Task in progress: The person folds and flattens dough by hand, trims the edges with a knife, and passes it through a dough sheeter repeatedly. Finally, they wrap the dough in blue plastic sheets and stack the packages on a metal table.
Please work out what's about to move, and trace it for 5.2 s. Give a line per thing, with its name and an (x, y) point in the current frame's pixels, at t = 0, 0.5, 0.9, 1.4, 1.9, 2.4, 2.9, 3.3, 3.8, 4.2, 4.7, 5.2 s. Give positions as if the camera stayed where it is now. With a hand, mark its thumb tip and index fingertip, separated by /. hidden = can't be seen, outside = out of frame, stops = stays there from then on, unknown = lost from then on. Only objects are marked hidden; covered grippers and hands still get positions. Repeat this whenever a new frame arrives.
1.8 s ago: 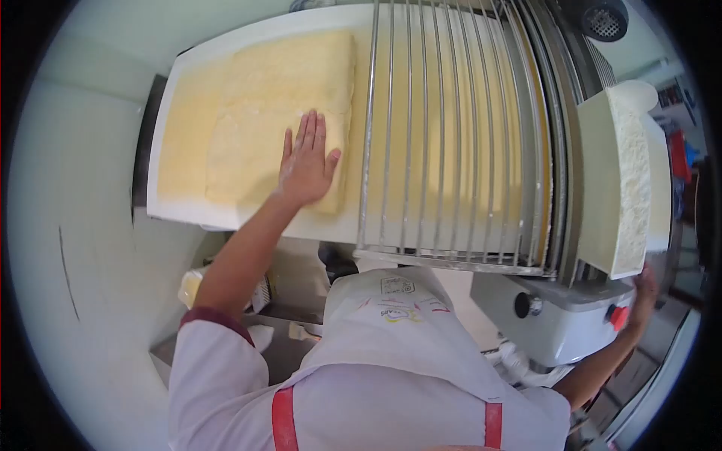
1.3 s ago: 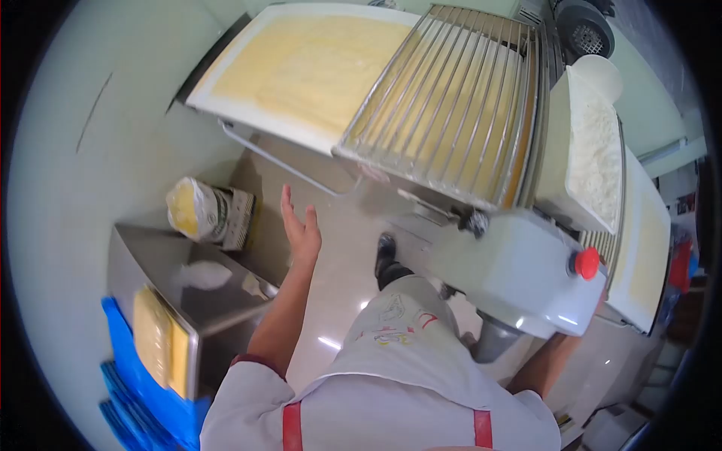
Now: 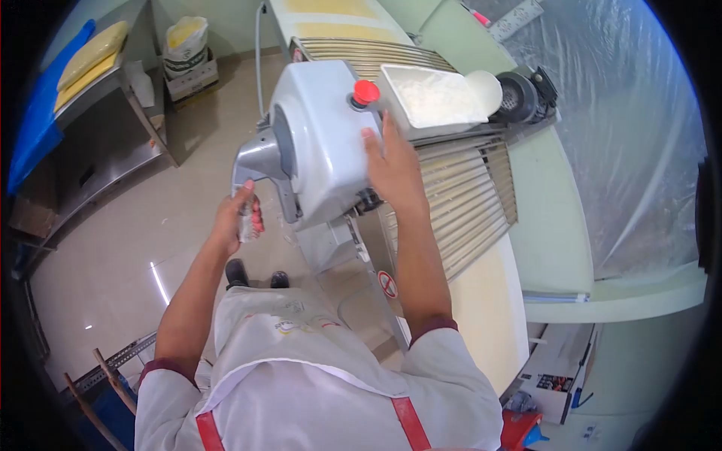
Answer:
gray dough sheeter adjustment lever: (250, 167) (253, 165) (257, 171) (260, 169) (253, 163) (252, 161) (262, 166) (262, 164) (254, 159) (256, 159) (261, 167) (266, 162)
left hand: (249, 180)/(252, 207) (254, 188)/(255, 207) (257, 187)/(260, 206) (249, 185)/(254, 191) (260, 175)/(257, 187) (260, 175)/(255, 188) (258, 187)/(254, 191) (257, 186)/(255, 183) (260, 173)/(255, 175) (262, 174)/(257, 176) (260, 185)/(256, 190) (256, 181)/(249, 180)
right hand: (365, 139)/(379, 116) (273, 89)/(281, 62) (286, 68)/(303, 79) (283, 53)/(300, 57) (312, 134)/(316, 101) (386, 174)/(391, 160) (404, 171)/(387, 162) (369, 158)/(381, 136) (332, 134)/(335, 109) (304, 94)/(309, 72) (283, 66)/(301, 70) (289, 68)/(307, 71)

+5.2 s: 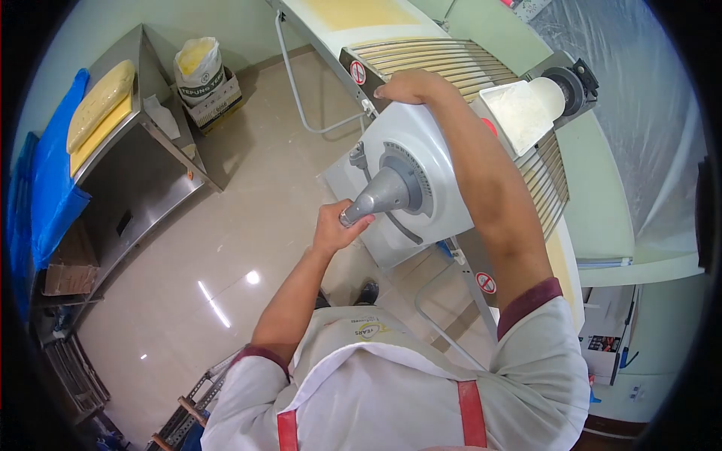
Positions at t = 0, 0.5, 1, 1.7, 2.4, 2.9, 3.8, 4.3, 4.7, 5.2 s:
pale yellow dough sheet: (553, 237) (553, 237) (532, 240) (539, 212) (600, 296) stops
gray dough sheeter adjustment lever: (373, 196) (366, 193) (360, 195) (343, 194) (364, 194) (373, 195) (369, 197) (366, 207) stops
left hand: (371, 219)/(359, 217) (367, 217)/(356, 215) (369, 208)/(350, 203) (351, 208)/(332, 197) (372, 209)/(354, 205) (371, 217)/(355, 215) (369, 219)/(354, 207) (448, 93)/(433, 72) (394, 61)/(378, 59) (391, 61)/(371, 62)
right hand: (384, 96)/(394, 94) (430, 154)/(428, 121) (538, 295)/(546, 289) (483, 276)/(489, 252) (505, 199)/(491, 187) (513, 196)/(496, 189) (504, 115)/(500, 110) (564, 271)/(563, 276) (549, 355)/(550, 356) (545, 349)/(544, 347)

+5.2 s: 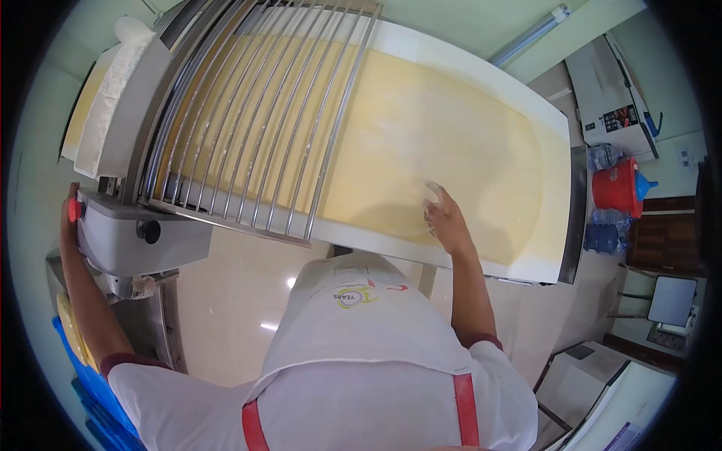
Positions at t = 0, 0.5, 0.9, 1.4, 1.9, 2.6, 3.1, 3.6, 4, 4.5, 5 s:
gray dough sheeter adjustment lever: (128, 286) (128, 286) (128, 286) (128, 286) (128, 286) (128, 286) (131, 269) (125, 273) (127, 270) (124, 276) (115, 281)
left hand: (75, 186)/(79, 191) (75, 189)/(76, 186) (76, 192)/(76, 188) (78, 176)/(84, 181) (84, 167)/(86, 167) (76, 240)/(87, 233) (140, 283)/(140, 283) (137, 286)/(135, 287) (140, 281)/(137, 281) (139, 283)/(134, 281) (126, 292)/(124, 272)
right hand: (518, 202)/(517, 197) (478, 204)/(469, 190) (533, 210)/(534, 202) (329, 157)/(350, 128) (410, 197)/(437, 170) (347, 253)/(343, 232) (229, 249)/(222, 232) (68, 230)/(65, 204) (66, 255)/(59, 241) (76, 235)/(86, 209) (28, 233)/(25, 206)

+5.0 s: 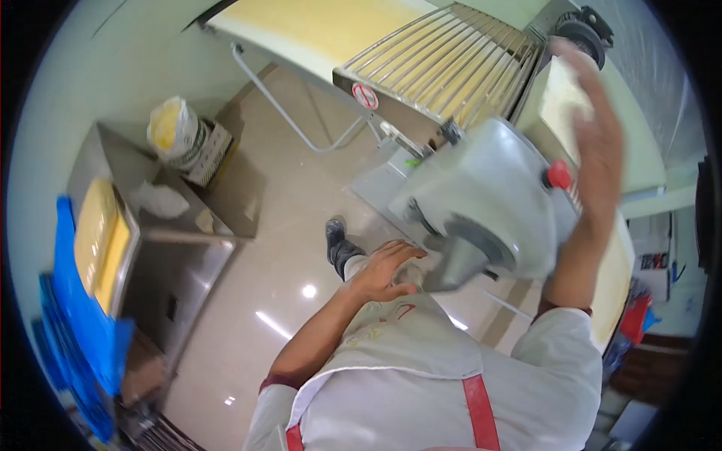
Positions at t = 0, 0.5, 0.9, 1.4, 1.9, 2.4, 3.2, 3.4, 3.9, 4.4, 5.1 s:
pale yellow dough sheet: (479, 81) (479, 81) (400, 49) (354, 18) outside (377, 55) (348, 24) (328, 10) (293, 27) (298, 33) (277, 19)
left hand: (418, 283)/(417, 253) (330, 48)/(328, 33) (343, 20)/(349, 21) outside/(321, 2) outside (431, 38)/(447, 22) (360, 14)/(376, 2) outside outside outside outside
right hand: (571, 107)/(564, 59) (588, 76)/(593, 58) (297, 18)/(320, 9) (280, 20)/(290, 14) outside (412, 64)/(440, 75) (535, 145)/(568, 153) (536, 178)/(563, 193) (287, 26)/(307, 20) (264, 25)/(272, 28) (240, 10)/(248, 10)

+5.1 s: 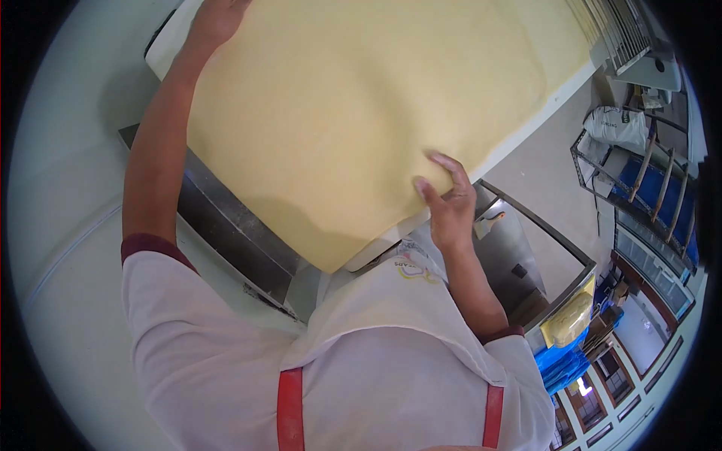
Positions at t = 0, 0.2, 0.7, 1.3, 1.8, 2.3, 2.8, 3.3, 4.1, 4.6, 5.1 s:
pale yellow dough sheet: (361, 101) (351, 110) (386, 80) (434, 53) (483, 7) outside (456, 5) (435, 24) (456, 16) (467, 24) (472, 22)
left hand: outside/(241, 4) outside/(229, 15) (235, 4)/(215, 25) outside outside outside outside outside outside outside outside
right hand: (423, 181)/(433, 158) (414, 199)/(425, 178) (408, 212)/(413, 184) (457, 177)/(459, 157) (590, 49)/(596, 40) (586, 35)/(581, 30) (573, 61)/(565, 43) (566, 65)/(553, 48) unknown

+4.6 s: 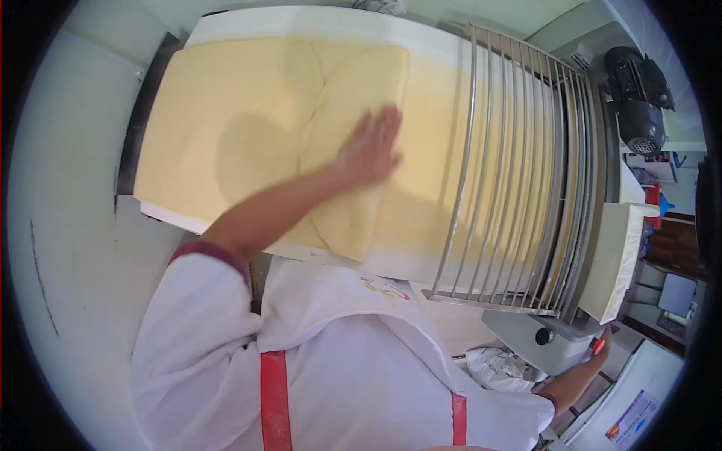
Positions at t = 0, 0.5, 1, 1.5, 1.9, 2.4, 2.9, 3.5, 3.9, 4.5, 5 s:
pale yellow dough sheet: (273, 141) (279, 142) (256, 136) (213, 127) (223, 138) (263, 146) (314, 147) (301, 127) (301, 127) (389, 150) (368, 153)
left hand: (398, 155)/(396, 116) (311, 135)/(295, 103) (228, 100)/(228, 74) (159, 129)/(155, 106) (140, 178)/(149, 175) (172, 76)/(178, 74) (311, 40)/(312, 22) (321, 31)/(316, 33) (340, 26)/(323, 19) (460, 58)/(444, 51) (439, 91)/(440, 59)
right hand: (605, 330)/(608, 329) (603, 337)/(613, 336) (551, 327)/(577, 331) (233, 156)/(251, 124) (139, 201)/(143, 173) (168, 194)/(160, 168) (265, 230)/(285, 210) (259, 220)/(282, 202) (257, 223)/(273, 201) (393, 261)/(400, 240) (574, 298)/(583, 278)

